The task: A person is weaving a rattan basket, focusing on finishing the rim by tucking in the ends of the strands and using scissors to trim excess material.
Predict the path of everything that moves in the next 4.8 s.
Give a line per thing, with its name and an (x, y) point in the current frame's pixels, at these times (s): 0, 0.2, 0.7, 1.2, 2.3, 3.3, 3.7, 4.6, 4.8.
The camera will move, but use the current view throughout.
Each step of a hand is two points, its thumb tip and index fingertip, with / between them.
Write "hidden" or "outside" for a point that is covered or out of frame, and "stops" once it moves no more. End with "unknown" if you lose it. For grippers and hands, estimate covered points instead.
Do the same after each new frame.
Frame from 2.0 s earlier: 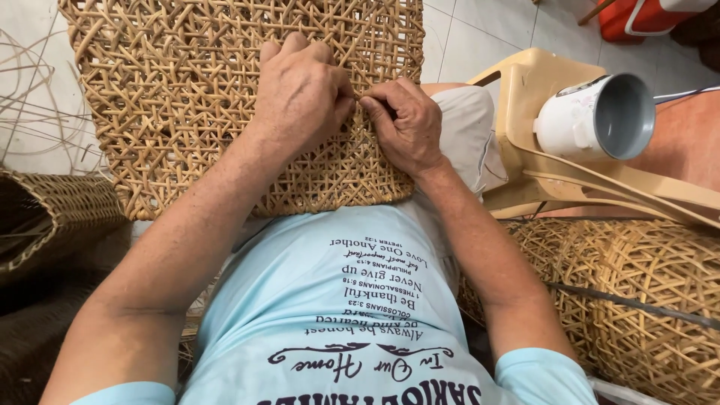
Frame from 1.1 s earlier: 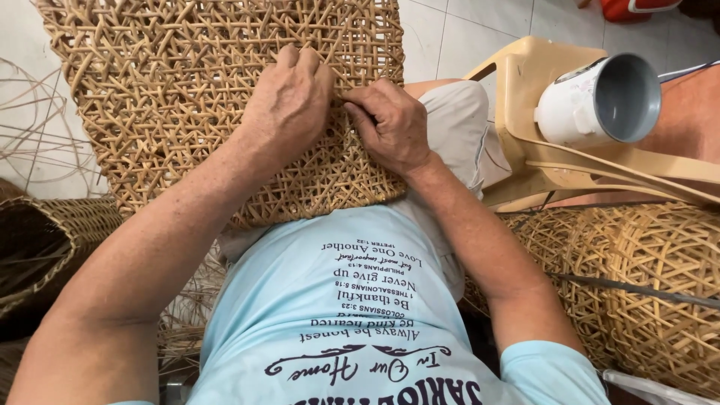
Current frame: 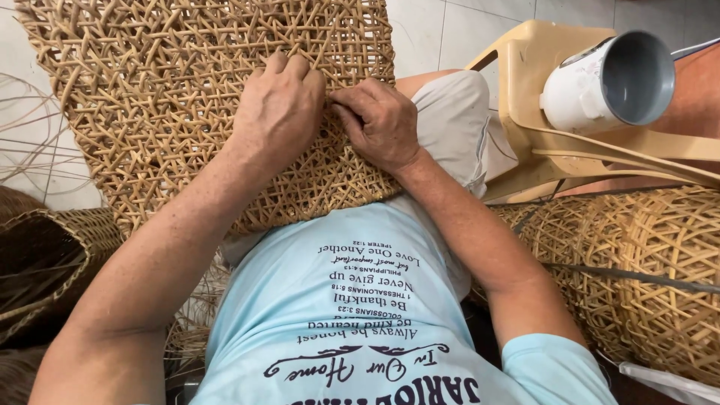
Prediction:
left hand: (316, 92)/(308, 90) (307, 71)/(303, 77) (323, 83)/(303, 41) (302, 82)/(290, 77) (297, 102)/(296, 52) (315, 104)/(316, 94) (312, 96)/(317, 86) (341, 126)/(335, 108) (346, 133)/(340, 104)
right hand: (334, 103)/(335, 95) (329, 103)/(334, 92) (343, 110)/(337, 103) (342, 109)/(337, 102) (373, 136)/(382, 104) (391, 167)/(401, 124) (408, 194)/(412, 143) (399, 200)/(412, 177) (399, 197)/(417, 171)

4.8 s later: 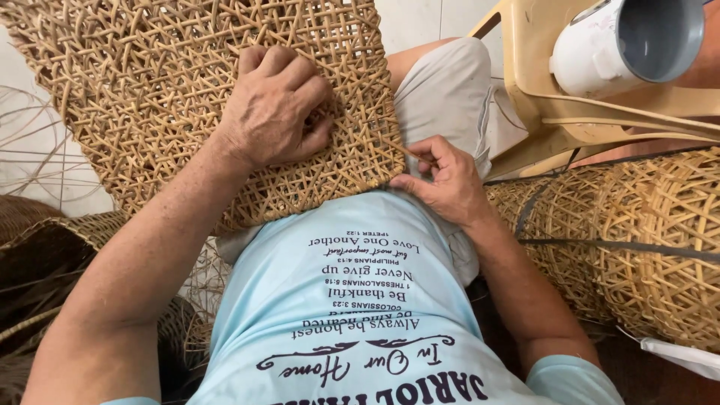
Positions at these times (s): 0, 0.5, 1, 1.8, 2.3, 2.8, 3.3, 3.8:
rectangular woven rattan basket: (214, 106) (213, 107) (210, 108) (209, 107) (222, 115) (220, 117) (224, 118) (218, 115)
long rattan strand: (402, 151) (403, 152) (394, 153) (406, 164) (410, 157) (404, 161) (404, 177) (431, 178)
left hand: (330, 122)/(321, 92) (341, 121)/(319, 90) (349, 126)/(319, 94) (340, 126)/(331, 88) (281, 115)/(279, 45) (280, 119)/(294, 67) (286, 119)/(306, 74) (283, 115)/(300, 72)
right hand: (393, 184)/(411, 156) (394, 183)/(407, 163) (390, 185)/(401, 165) (392, 185)/(408, 166) (391, 187)/(412, 158) (383, 193)/(419, 185) (383, 191)/(423, 202) (453, 188)/(431, 197)

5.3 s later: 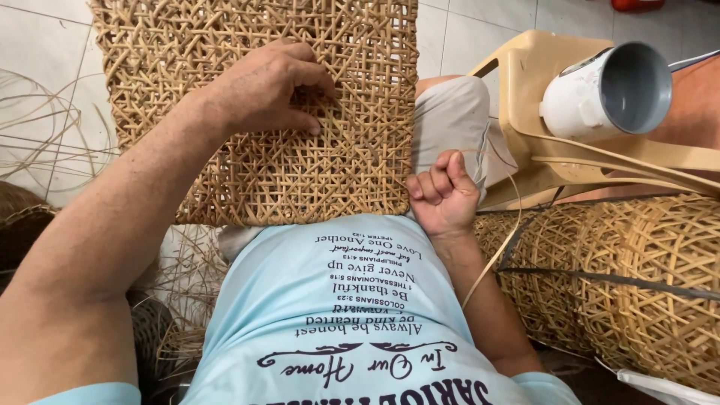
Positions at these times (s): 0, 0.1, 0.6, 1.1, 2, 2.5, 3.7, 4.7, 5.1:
rectangular woven rattan basket: (259, 110) (258, 108) (248, 111) (258, 117) (280, 118) (256, 124) (257, 132) (269, 130) (259, 129)
long rattan strand: (516, 219) (517, 222) (515, 230) (450, 252) (465, 275) (502, 283) (463, 267) (479, 345) hidden
left hand: (315, 133)/(332, 96) (317, 134)/(334, 92) (320, 94)/(307, 89) (332, 91)/(308, 90) (366, 107)/(349, 94) (327, 107)/(323, 93) (336, 98)/(326, 93) (349, 114)/(341, 109) (338, 102)/(330, 99)
right hand: (458, 155)/(444, 167) (457, 157)/(442, 169) (459, 182)/(422, 198) (417, 214)/(403, 225) (432, 233)/(422, 251) (426, 218)/(413, 212) (405, 208)/(426, 219) (407, 230)/(427, 246) (398, 190)/(405, 179)

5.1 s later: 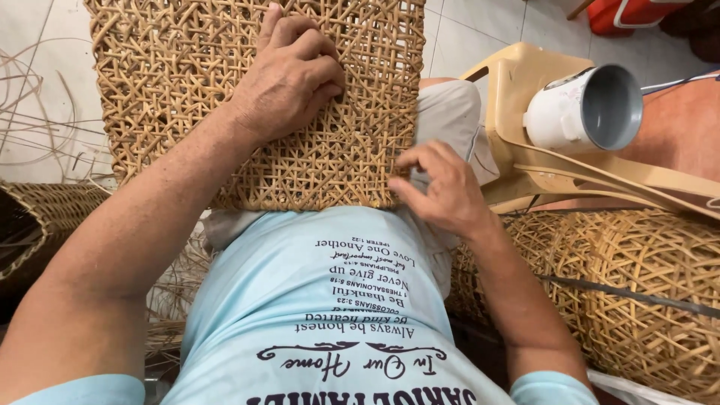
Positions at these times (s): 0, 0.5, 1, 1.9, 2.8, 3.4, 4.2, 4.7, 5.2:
rectangular woven rattan basket: (259, 104) (250, 107) (244, 111) (245, 104) (257, 101) (255, 101) (255, 101) (256, 101) (253, 106)
left hand: (342, 86)/(335, 82) (342, 86)/(331, 82) (343, 90)/(330, 87) (333, 95)/(339, 77) (338, 115)/(338, 83) (340, 119)/(337, 85) (335, 119)/(344, 89) (335, 118)/(346, 97) (354, 109)/(346, 93)
right hand: (393, 180)/(400, 171) (340, 131)/(363, 117) (345, 127)/(359, 121) (345, 126)/(359, 113) (401, 209)/(412, 181) (394, 205)/(408, 195) stops

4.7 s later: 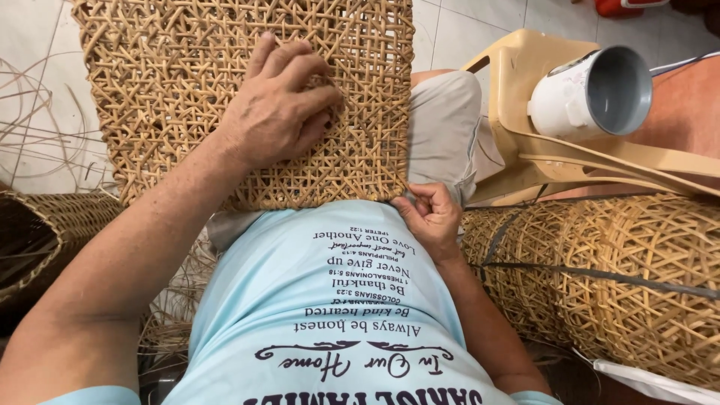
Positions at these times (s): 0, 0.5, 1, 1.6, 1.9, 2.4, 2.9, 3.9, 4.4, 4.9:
left hand: (328, 116)/(339, 94) (346, 106)/(338, 90) (343, 107)/(337, 92) (301, 116)/(298, 95) (324, 111)/(321, 94) (323, 115)/(332, 95) (324, 122)/(330, 104) (314, 122)/(343, 99) (358, 151)/(370, 124) (370, 166)/(376, 135)
right hand: (396, 200)/(410, 191) (395, 201)/(409, 192) (393, 200)/(406, 195) (397, 201)/(407, 186) (402, 198)/(407, 188) (398, 197)/(405, 187) (398, 195)/(406, 187) (406, 180)/(396, 181) (410, 183)/(398, 183) (409, 185)/(395, 173)

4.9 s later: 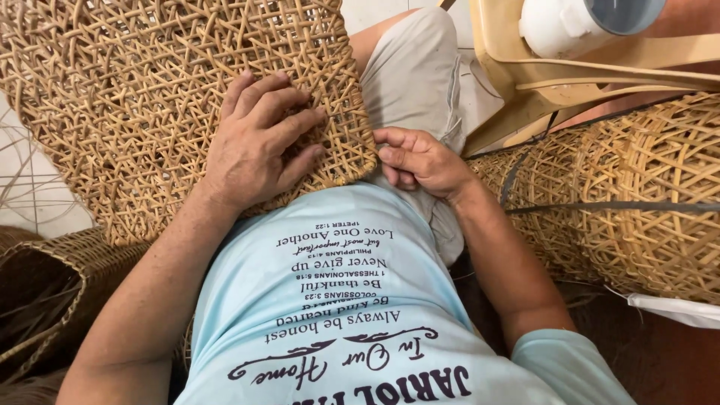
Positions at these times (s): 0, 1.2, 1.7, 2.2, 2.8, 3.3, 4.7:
rectangular woven rattan basket: (189, 107) (196, 79) (199, 85) (202, 98) (204, 108) (200, 106) (214, 94)
long rattan strand: hidden hidden hidden hidden (358, 154) (359, 156) (498, 140)
left hand: (324, 148)/(323, 112) (103, 90)/(34, 56) (116, 95)/outside (297, 192)/(289, 117) (294, 176)/(276, 121) (293, 174)/(276, 120) (307, 156)/(307, 100)
right hand: (382, 155)/(366, 144) (365, 147)/(350, 138) (360, 155)/(359, 163) (367, 154)/(358, 154) (371, 161)/(355, 154) (371, 165)/(362, 172) (606, 175)/(583, 189)

